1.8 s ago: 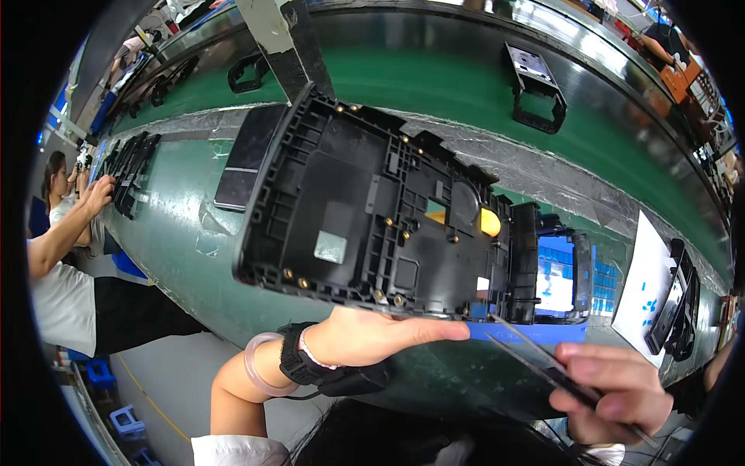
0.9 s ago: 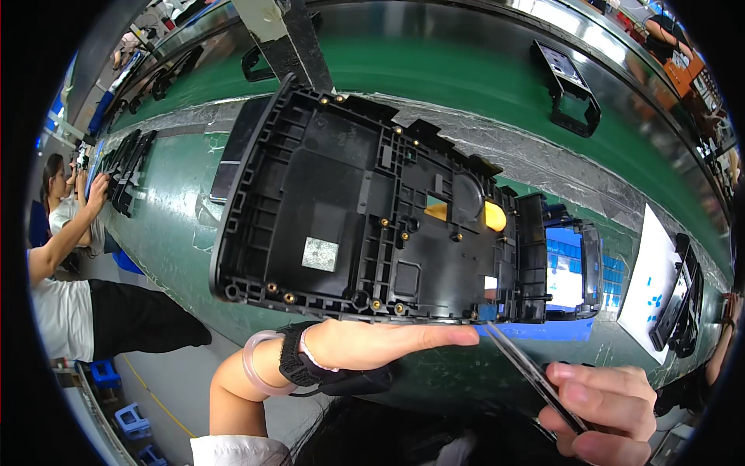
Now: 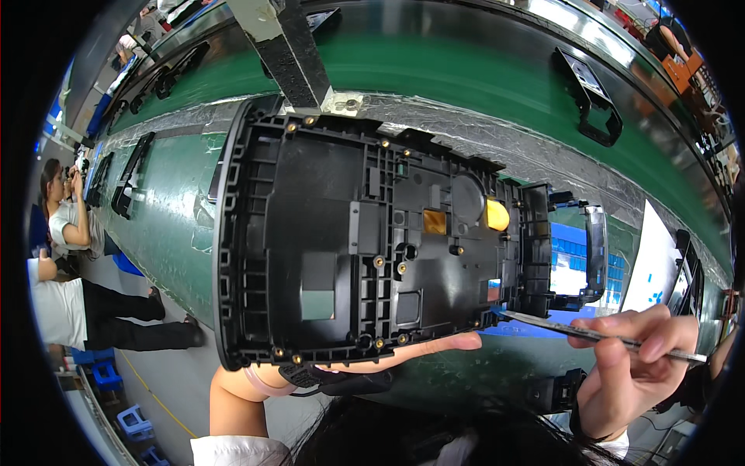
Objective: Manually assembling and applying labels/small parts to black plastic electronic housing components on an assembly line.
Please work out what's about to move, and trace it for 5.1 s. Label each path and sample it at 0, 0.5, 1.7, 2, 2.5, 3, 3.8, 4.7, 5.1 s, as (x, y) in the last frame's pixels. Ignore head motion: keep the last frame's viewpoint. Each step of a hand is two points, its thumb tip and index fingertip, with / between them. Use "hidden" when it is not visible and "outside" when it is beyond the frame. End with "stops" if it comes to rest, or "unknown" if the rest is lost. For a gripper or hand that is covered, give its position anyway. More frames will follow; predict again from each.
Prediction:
metal tweezers: (600, 337) (602, 316) (644, 428) hidden hidden hidden hidden hidden (602, 407)
black plastic housing: (394, 240) (393, 251) hidden (703, 98) (701, 125) (696, 153) stops
black plastic housing: (588, 96) (588, 96) (588, 96) (588, 96) (588, 96) (695, 147) (307, 235) stops
black plastic housing: (317, 23) (317, 23) (317, 23) (317, 23) (317, 23) (317, 23) (317, 23) (148, 205) (182, 176)
right hand: (606, 338)/(647, 338) (616, 313)/(646, 309) (644, 422)/(643, 424) (591, 412)/(592, 410) (567, 414)/(571, 409) (570, 436)/(574, 431) (571, 387)/(575, 382) (568, 377)/(575, 373) (590, 410)/(599, 406)

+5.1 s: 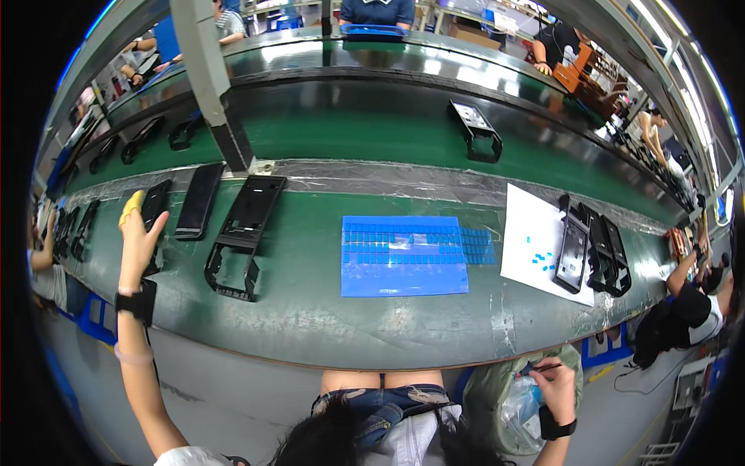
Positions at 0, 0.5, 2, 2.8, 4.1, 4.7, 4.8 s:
metal tweezers: (545, 368) (497, 238) (523, 291) (454, 225) hidden (413, 228) (412, 227)
black plastic housing: (244, 231) (242, 211) (331, 240) (340, 241) (344, 246) (348, 239) (352, 239)
left hand: (166, 220)/(143, 198) (243, 206)/(249, 186) (305, 228)/(327, 225) (316, 240)/(334, 227) (322, 249)/(340, 232) (332, 265)/(344, 227) (333, 266)/(344, 227)
right hand: (534, 375)/(541, 368) (494, 242)/(499, 232) (533, 315)/(526, 302) (458, 221)/(464, 217) unknown

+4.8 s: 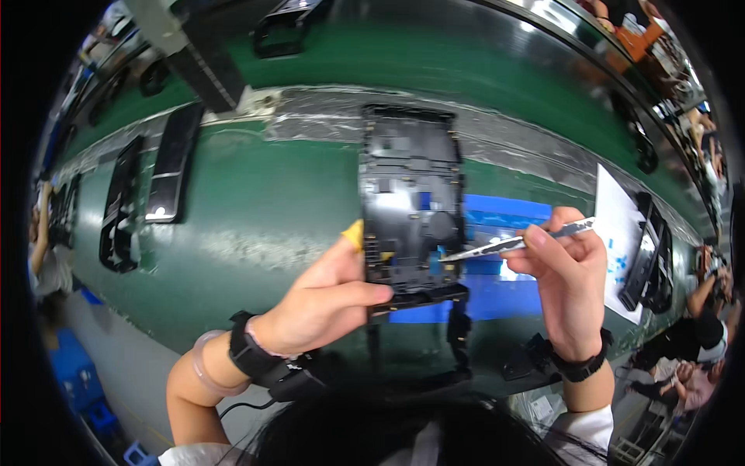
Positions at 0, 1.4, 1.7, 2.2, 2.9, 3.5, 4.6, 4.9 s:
metal tweezers: (520, 241) (482, 254) (480, 256) (482, 251) (486, 244) (490, 248) (531, 302) (517, 377)
black plastic housing: (413, 233) (439, 237) (437, 239) (434, 239) (442, 239) (453, 243) (361, 220) (357, 213)
left hand: (390, 297)/(402, 213) (401, 319)/(410, 222) (399, 300)/(406, 220) (392, 287)/(404, 220) (392, 281)/(409, 223) (393, 284)/(397, 275) (389, 327)/(378, 235) (394, 328)/(381, 246)
right hand: (537, 235)/(549, 223) (498, 249)/(520, 235) (495, 250)/(518, 236) unknown

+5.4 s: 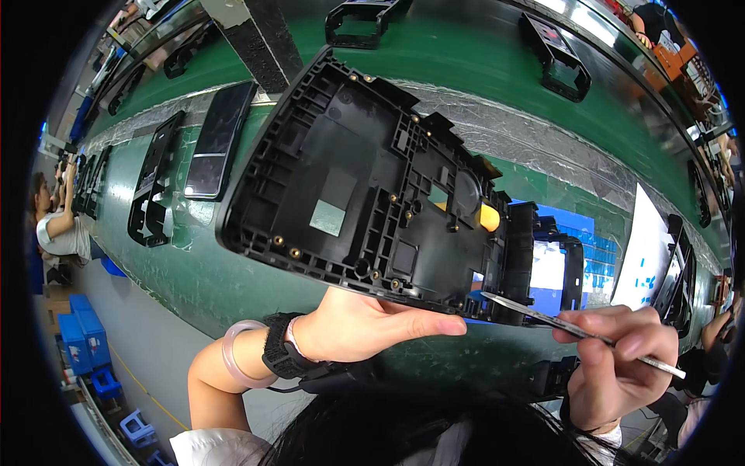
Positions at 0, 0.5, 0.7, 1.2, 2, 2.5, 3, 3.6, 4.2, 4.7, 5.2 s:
metal tweezers: (582, 334) (631, 310) (688, 335) (676, 368) (659, 405) (631, 262) (610, 244) (601, 244) (640, 301) (639, 308) (636, 312)
black plastic housing: (410, 216) (403, 205) (425, 125) (501, 56) (541, 38) stops
black plastic housing: (363, 17) (363, 17) (363, 17) (363, 17) (574, 2) (395, 164) (442, 215) (445, 226) (557, 257) (589, 259) (593, 263)
left hand: (448, 329)/(451, 274) (449, 320)/(446, 242) (499, 179)/(429, 72) (536, 39)/(514, 23) outside/(651, 36) (388, 196)/(428, 162) (436, 270)/(462, 203) (444, 277)/(468, 213) (537, 343)/(560, 243) (542, 366)/(584, 256) (538, 374)/(583, 259)
right hand: (588, 341)/(625, 341) (643, 313)/(669, 304) (689, 339)/(695, 336) (601, 395)/(602, 394) (646, 398)/(656, 394) (637, 264)/(643, 255) (612, 243)/(619, 236) (608, 242)/(610, 234) (659, 294)/(671, 278) stops

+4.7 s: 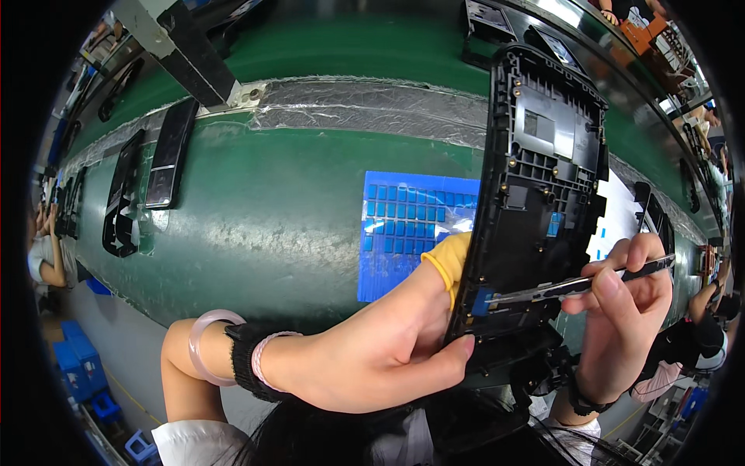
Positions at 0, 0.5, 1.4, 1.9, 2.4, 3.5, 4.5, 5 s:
metal tweezers: (580, 283) (576, 289) (616, 265) (582, 283) (576, 271) (562, 379) (652, 332) hidden
black plastic housing: (530, 233) (533, 239) (533, 241) (543, 254) (534, 249) (395, 171) (395, 198) (561, 39)
left hand: (454, 350)/(495, 225) (451, 359)/(493, 230) (469, 322)/(491, 217) (467, 314)/(478, 259) (467, 295)/(463, 268) (451, 322)/(471, 278) (423, 332)/(441, 236) (536, 28)/(512, 3)
right hand: (607, 268)/(622, 249) (603, 269)/(620, 250) (638, 281)/(651, 252) (596, 294)/(635, 245) (585, 280)/(618, 239) (557, 409)/(594, 424) (658, 339)/(668, 329) (572, 375)/(573, 372)

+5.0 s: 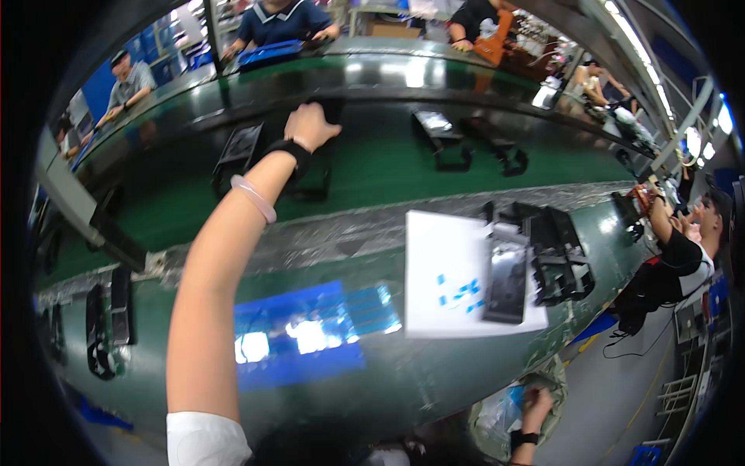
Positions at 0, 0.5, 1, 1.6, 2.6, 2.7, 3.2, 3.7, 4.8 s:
metal tweezers: hidden hidden hidden hidden (489, 350) (482, 354) (505, 316) (385, 297) (366, 293)
black plastic housing: (442, 137) (442, 137) (426, 142) (409, 151) stops
black plastic housing: (312, 151) (364, 139) (364, 139) (364, 139) (364, 139) (364, 139) (322, 144) (154, 318) (226, 335)
black plastic housing: (239, 157) (239, 157) (239, 157) (248, 233) (151, 303) stops
left hand: (337, 129)/(315, 117) (481, 158)/(460, 129) (440, 167)/(425, 155) (212, 307)/(199, 274) (265, 217)/(236, 202) (308, 181)/(276, 160) (322, 128)/(316, 131) (147, 265)/(201, 241) (228, 364)/(246, 335)
right hand: (534, 394)/(533, 391) (480, 413)/(480, 409) (529, 410)/(533, 405) (600, 346)/(608, 328) (479, 357)/(489, 345) (475, 360)/(485, 347) (504, 322)/(512, 308) (385, 295)/(396, 287) (367, 288)/(370, 281)

